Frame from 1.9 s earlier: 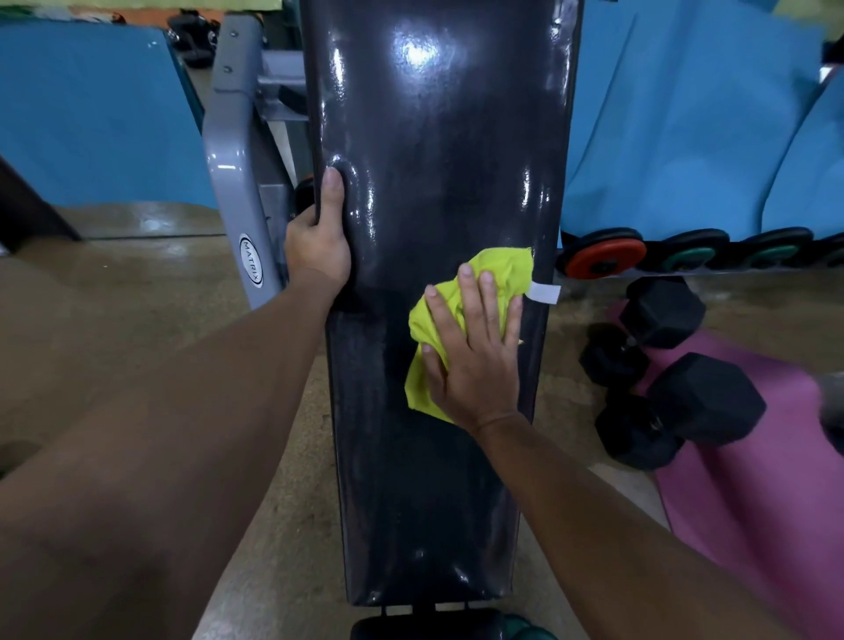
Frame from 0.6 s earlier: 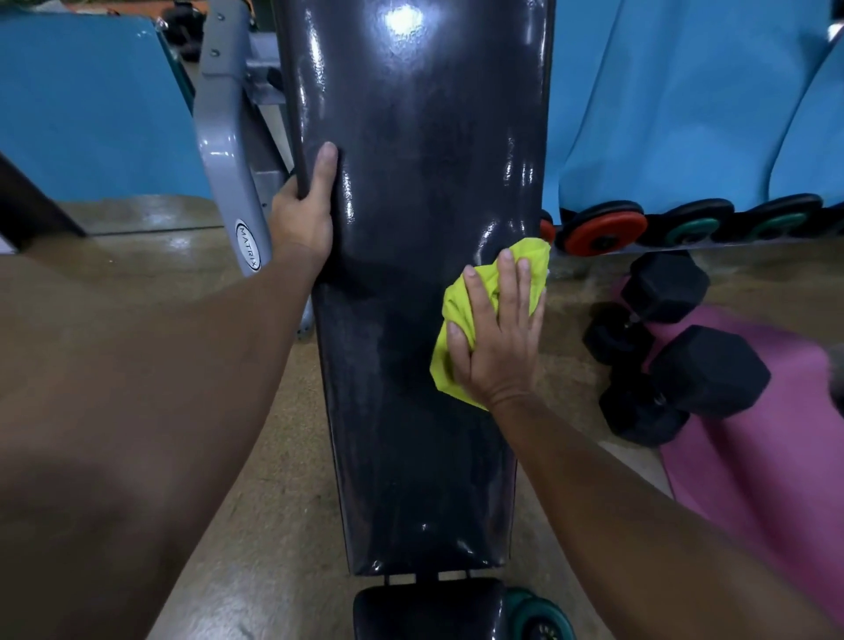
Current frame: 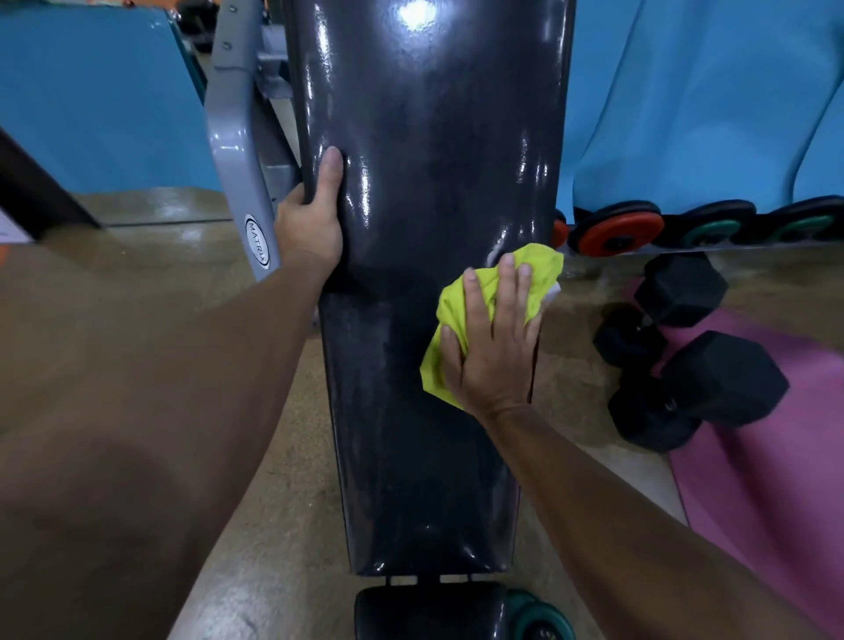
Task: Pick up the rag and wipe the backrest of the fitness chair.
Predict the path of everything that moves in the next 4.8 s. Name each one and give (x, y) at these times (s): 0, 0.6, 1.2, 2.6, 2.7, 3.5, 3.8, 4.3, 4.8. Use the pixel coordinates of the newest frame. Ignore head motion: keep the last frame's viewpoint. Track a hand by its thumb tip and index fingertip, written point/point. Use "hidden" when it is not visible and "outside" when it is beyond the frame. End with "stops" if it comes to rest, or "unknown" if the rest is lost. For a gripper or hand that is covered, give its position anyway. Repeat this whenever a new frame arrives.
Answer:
yellow-green cleaning rag: (488, 321) (490, 324) (472, 335) (428, 329) (439, 336) (421, 331) (390, 332) (392, 336) (369, 342)
left hand: (336, 154)/(345, 185) (334, 157)/(347, 194) (330, 154)/(344, 192) (330, 154)/(346, 193) (325, 155)/(344, 196) (326, 157)/(348, 208) stops
right hand: (450, 316)/(474, 267) (455, 317)/(480, 268) (432, 340)/(447, 290) (390, 341)/(395, 288) (404, 346)/(407, 296) (389, 341)/(388, 292) (361, 347)/(356, 299) (362, 346)/(360, 300) (340, 362)/(332, 320)

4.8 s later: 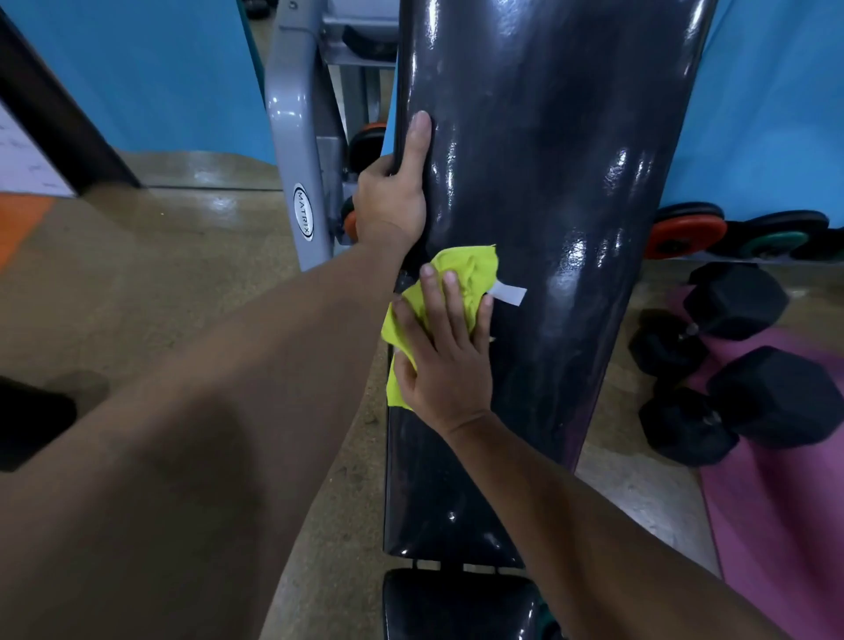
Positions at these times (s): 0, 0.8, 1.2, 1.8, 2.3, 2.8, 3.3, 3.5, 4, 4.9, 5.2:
yellow-green cleaning rag: (439, 321) (464, 350) (463, 349) (479, 357) (507, 352) (512, 333) (508, 347) (545, 339) (559, 366) (555, 382) (565, 374)
left hand: (426, 122)/(436, 179) (427, 199)/(434, 214) (423, 200)/(434, 220) (421, 198)/(433, 222) (419, 201)/(435, 232) (421, 196)/(434, 236) (415, 198)/(431, 232) (416, 201)/(432, 237) (415, 200)/(428, 229) (415, 198)/(425, 234) (419, 197)/(431, 238)
right hand: (407, 339)/(404, 295) (426, 361)/(430, 315) (425, 358)/(430, 311) (444, 365)/(448, 319) (466, 355)/(479, 306) (465, 330)/(484, 281) (464, 351)/(479, 302) (503, 332)/(525, 285) (528, 347)/(560, 306) (523, 364)/(560, 324) (539, 349)/(580, 311)

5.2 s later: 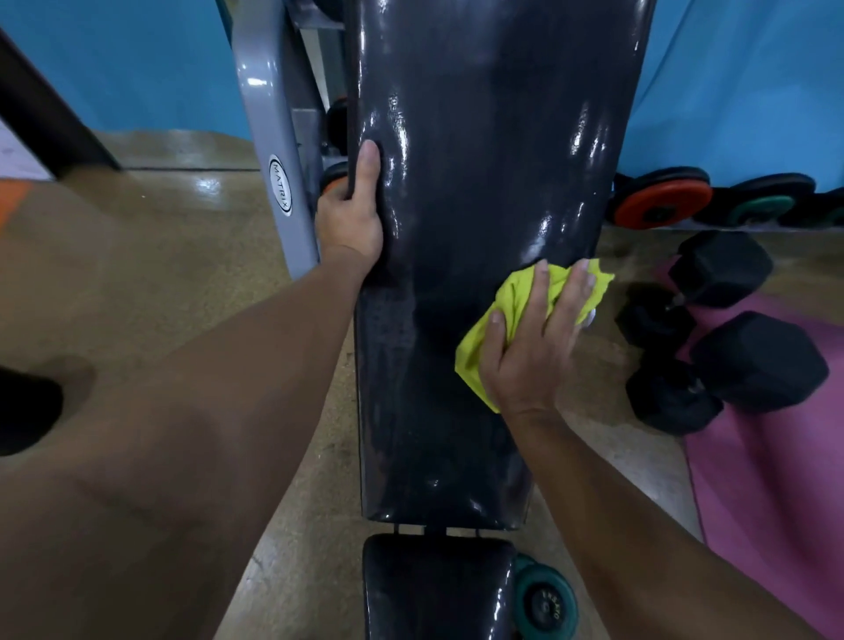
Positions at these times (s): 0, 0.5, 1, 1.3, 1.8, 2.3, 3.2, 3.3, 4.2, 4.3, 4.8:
yellow-green cleaning rag: (530, 329) (522, 348) (534, 358) (529, 363) (532, 369) (520, 366) (530, 366) (519, 362) (513, 388) (513, 381) (503, 360)
left hand: (373, 145)/(393, 193) (364, 144)/(385, 196) (369, 155)/(376, 222) (367, 154)/(377, 217) (369, 159)/(382, 216) (368, 155)/(377, 219) (368, 163)/(369, 229) (370, 159)/(378, 220) (369, 251)/(381, 267) (369, 253)/(382, 273) (373, 252)/(389, 272)
right hand: (503, 304)/(545, 264) (493, 334)/(526, 294) (514, 337)/(550, 296) (504, 349)/(535, 307) (515, 343)/(553, 306) (493, 347)/(530, 307) (509, 345)/(543, 305) (491, 349)/(524, 307) (478, 384)/(503, 341) (479, 369)/(514, 326) (461, 350)/(489, 307)

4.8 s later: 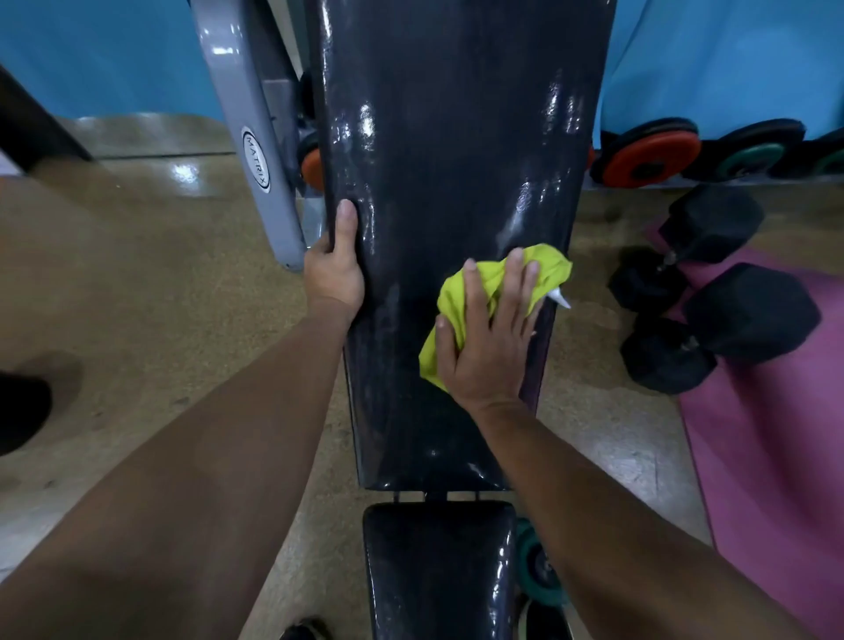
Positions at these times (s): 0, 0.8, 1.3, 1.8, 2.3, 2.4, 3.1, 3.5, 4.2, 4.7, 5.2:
yellow-green cleaning rag: (491, 314) (491, 312) (494, 337) (468, 327) (421, 323) (414, 340) (399, 345) (405, 365) (419, 389) (413, 395) (416, 387)
left hand: (349, 207)/(368, 231) (347, 205)/(367, 233) (343, 210)/(362, 237) (348, 208)/(364, 233) (349, 207)/(367, 237) (351, 207)/(367, 233) (350, 211)/(368, 237) (353, 234)/(362, 244) (355, 269)/(369, 287) stops
right hand: (447, 307)/(474, 260) (445, 308)/(471, 259) (452, 342)/(466, 290) (423, 329)/(442, 278) (384, 337)/(391, 283) (383, 357)/(381, 305) (368, 366)/(362, 315) (375, 381)/(370, 335) (391, 404)/(387, 359) (383, 413)/(380, 370) (391, 403)/(386, 358)

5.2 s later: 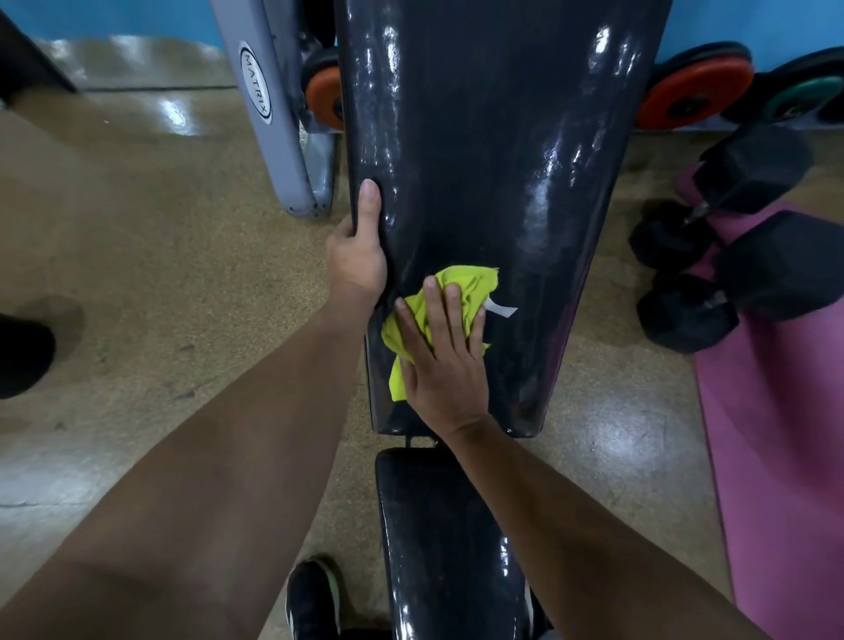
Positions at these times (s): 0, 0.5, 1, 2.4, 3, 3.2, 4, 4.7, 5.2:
yellow-green cleaning rag: (438, 326) (465, 344) (498, 342) (528, 354) (521, 381) (515, 362) (506, 373) (484, 367) (425, 380)
left hand: (376, 185)/(393, 208) (373, 189)/(388, 209) (371, 190)/(387, 212) (374, 186)/(392, 215) (376, 274)/(385, 290) (377, 272)/(387, 286) stops
right hand: (410, 343)/(406, 293) (435, 361)/(437, 311) (459, 349)/(481, 301) (510, 335)/(549, 301) (506, 372)/(540, 335) (479, 360)/(511, 322) (466, 382)/(480, 340) (443, 376)/(456, 332) (400, 404)/(386, 364)

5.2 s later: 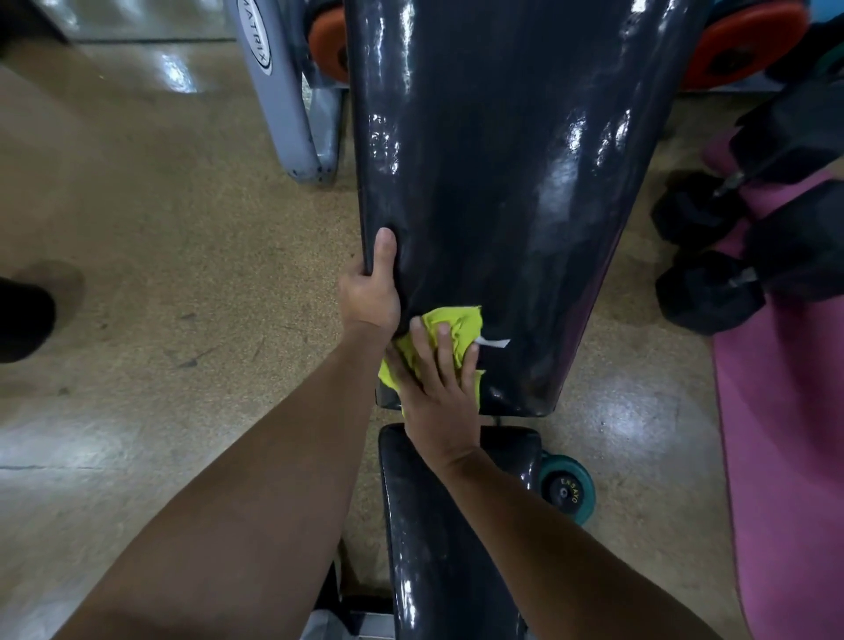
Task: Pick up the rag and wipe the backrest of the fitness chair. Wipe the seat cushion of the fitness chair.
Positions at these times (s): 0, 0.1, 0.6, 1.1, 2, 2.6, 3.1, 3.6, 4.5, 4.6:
yellow-green cleaning rag: (434, 354) (435, 359) (431, 368) (421, 384) (416, 391) (502, 409) (506, 418) (465, 415) (435, 436) (432, 435)
left hand: (385, 232)/(399, 248) (384, 233)/(392, 246) (381, 262)/(400, 278) (380, 266)/(399, 279) (376, 268)/(396, 273) (377, 266)/(396, 273) (374, 268)/(393, 273) (363, 329)/(378, 337) (391, 414)/(399, 421) (392, 414)/(401, 424)
right hand: (406, 378)/(392, 335) (415, 384)/(400, 339) (417, 393)/(399, 350) (406, 413)/(385, 375) (404, 424)/(381, 388) (485, 424)/(487, 382) (520, 406)/(567, 401) (499, 410)/(496, 410) (420, 464)/(419, 430) (417, 459)/(422, 435)

